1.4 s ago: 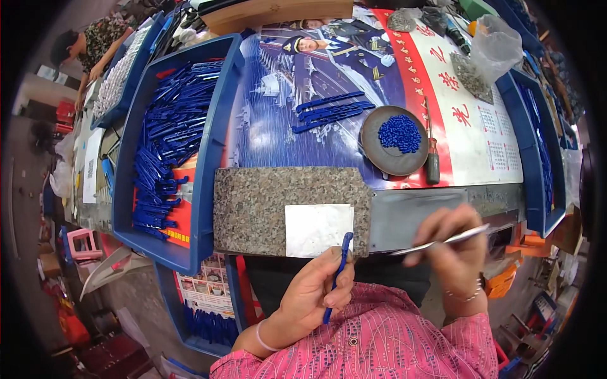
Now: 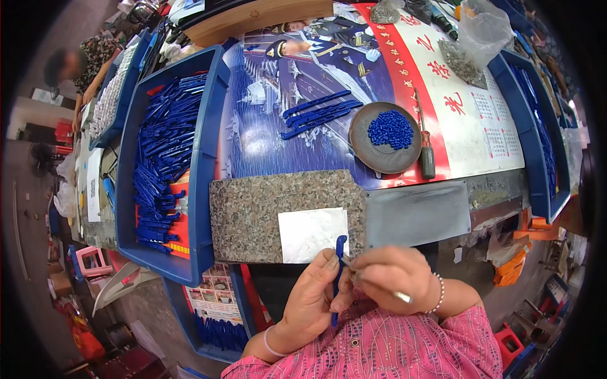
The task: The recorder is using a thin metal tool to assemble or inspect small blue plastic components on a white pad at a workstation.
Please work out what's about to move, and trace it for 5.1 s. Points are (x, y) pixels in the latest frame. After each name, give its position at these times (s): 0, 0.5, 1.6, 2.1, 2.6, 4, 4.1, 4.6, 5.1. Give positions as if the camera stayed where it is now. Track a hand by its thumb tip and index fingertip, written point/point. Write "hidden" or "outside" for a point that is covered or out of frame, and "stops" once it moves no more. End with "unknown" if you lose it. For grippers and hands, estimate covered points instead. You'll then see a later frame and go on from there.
blue plastic eyeglass temple arm: (337, 280) (334, 281) (353, 294) (354, 301) (346, 309) (350, 299) (345, 301) (327, 313) (329, 313)
thin metal tool: (377, 282) (435, 227) (469, 157) stops
left hand: (331, 259)/(340, 266) (330, 261)/(347, 263) (356, 295)/(355, 290) (356, 302)/(356, 300) (354, 295)/(351, 298) (357, 298)/(355, 282) (353, 299)/(352, 284) (339, 295)/(350, 300) (339, 291)/(354, 297)
right hand: (360, 280)/(362, 274) (417, 234)/(420, 215) (364, 271)/(355, 269) (362, 274)/(356, 282) (361, 270)/(357, 277) (368, 275)/(357, 272) (365, 276)/(356, 275) (353, 279)/(353, 283) (353, 278)/(353, 283)

